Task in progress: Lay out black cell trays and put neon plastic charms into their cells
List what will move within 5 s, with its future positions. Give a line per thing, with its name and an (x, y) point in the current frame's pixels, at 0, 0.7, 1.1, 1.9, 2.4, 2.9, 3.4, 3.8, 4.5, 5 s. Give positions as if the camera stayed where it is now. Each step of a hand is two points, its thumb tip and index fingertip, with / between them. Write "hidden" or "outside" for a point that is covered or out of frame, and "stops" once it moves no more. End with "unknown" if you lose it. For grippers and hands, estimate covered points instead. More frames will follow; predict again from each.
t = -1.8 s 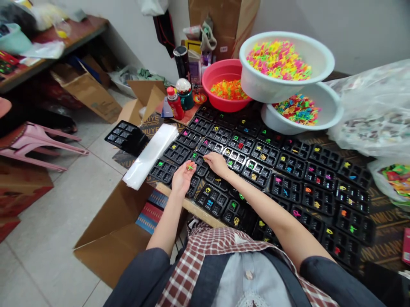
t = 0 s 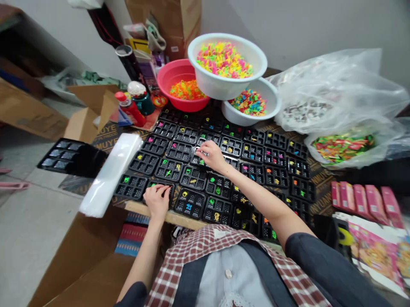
handful of multicolored plastic charms: hidden hidden hidden (261, 102) (186, 178) (174, 176) (163, 160) (165, 156) (173, 156) (169, 155)
left hand: (168, 186)/(168, 187) (163, 187)/(159, 181) (167, 185)/(165, 180) (194, 183)/(194, 178) (186, 167)/(190, 168) (176, 165)/(174, 168) (160, 148)/(162, 150) (162, 150)/(164, 146) (170, 150)/(171, 145) (166, 149)/(167, 143)
right hand: (196, 151)/(195, 152) (244, 114)/(252, 106) (244, 117)/(248, 111) (257, 98)/(254, 98) (184, 183)/(181, 180) (170, 174)/(170, 176) (179, 147)/(179, 146) (178, 153)/(175, 154) (172, 148)/(173, 150) (170, 157)/(172, 156)

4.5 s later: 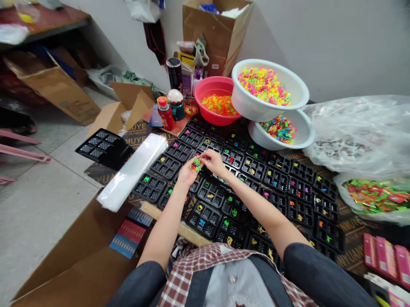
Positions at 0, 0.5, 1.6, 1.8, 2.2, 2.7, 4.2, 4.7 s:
handful of multicolored plastic charms: (196, 165) (192, 163) (195, 163) (196, 165) (197, 166) (194, 166) (182, 163) (182, 163)
left hand: (194, 159)/(197, 154) (191, 157)/(193, 151) (194, 156)/(194, 155) (198, 157)/(196, 157) (200, 159)/(198, 159) (200, 158)/(197, 159) (183, 157)/(182, 152) (183, 153)/(180, 155)
right hand: (199, 157)/(198, 159) (194, 166)/(196, 165) (202, 151)/(203, 149) (194, 163)/(193, 160) (198, 161)/(202, 162) (211, 142)/(213, 145) (197, 131)/(194, 132) (185, 143)/(184, 141)

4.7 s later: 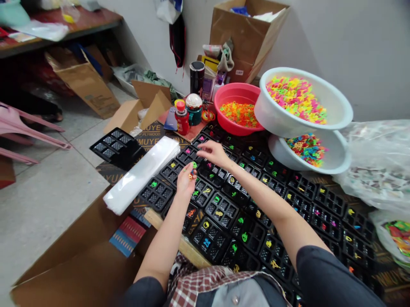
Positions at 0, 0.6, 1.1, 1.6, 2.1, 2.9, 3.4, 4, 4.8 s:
handful of multicolored plastic charms: (193, 172) (192, 171) (179, 173) (171, 192) (154, 211) (158, 212) hidden hidden hidden
left hand: (194, 162)/(191, 164) (186, 163)/(192, 156) (173, 163)/(176, 159) (162, 178)/(175, 175) (145, 199)/(154, 189) (156, 203)/(159, 195) (151, 196)/(153, 195) (190, 182)/(191, 182) (273, 123)/(276, 118)
right hand: (198, 151)/(197, 148) (194, 153)/(194, 152) (189, 155)/(189, 158) (174, 185)/(172, 183) (170, 177)/(169, 178) (161, 196)/(160, 198) (197, 209)/(198, 210) outside outside

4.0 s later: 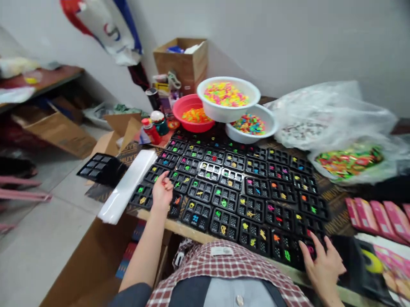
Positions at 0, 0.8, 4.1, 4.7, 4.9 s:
handful of orange, yellow and green charms: hidden hidden hidden (229, 137) (258, 186)
left hand: (167, 173)/(168, 173) (209, 115)/(211, 111) unknown
right hand: (301, 239)/(305, 230) (330, 259)/(331, 249) (321, 247)/(319, 242) (324, 249)/(321, 239) (296, 219)/(283, 207)

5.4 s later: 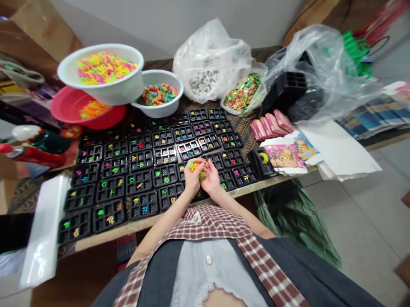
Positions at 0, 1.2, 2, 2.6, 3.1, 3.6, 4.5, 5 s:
handful of orange, yellow and green charms: (197, 170) (187, 179) (179, 178) stops
left hand: (205, 163)/(201, 162) (188, 168)/(188, 167) (179, 166)/(179, 166) stops
right hand: (206, 158)/(203, 160) (253, 164)/(251, 162) (237, 150)/(235, 150) (220, 156)/(219, 153) (222, 165)/(220, 163) (225, 172)/(223, 173) (241, 148)/(238, 149) (243, 156)/(240, 157)

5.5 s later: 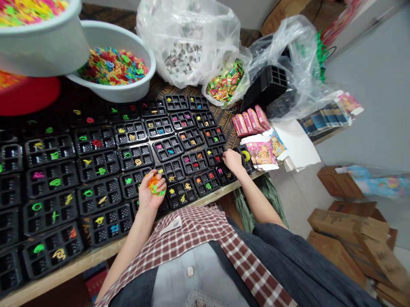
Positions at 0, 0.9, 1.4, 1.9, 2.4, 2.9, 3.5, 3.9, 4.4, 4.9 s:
handful of orange, yellow and green charms: (155, 185) (161, 183) (177, 168) (178, 162) (166, 159) (166, 159) (169, 162) (169, 162) (166, 161) (159, 159)
left hand: (155, 172)/(155, 172) (171, 175)/(167, 173) (191, 170)/(187, 164) (179, 148)/(181, 150) (166, 146)/(169, 146) (164, 144)/(169, 144) (165, 142)/(173, 153) (167, 145)/(175, 149) (165, 145)/(173, 149) (157, 144)/(163, 145)
right hand: (223, 157)/(224, 158) (171, 170)/(169, 164) (179, 162)/(181, 162) (179, 145)/(178, 144) (173, 141)/(172, 139) (184, 133)/(183, 135) (169, 151)/(165, 150) (187, 125)/(186, 123) (207, 110)/(208, 110) (195, 96)/(195, 95)

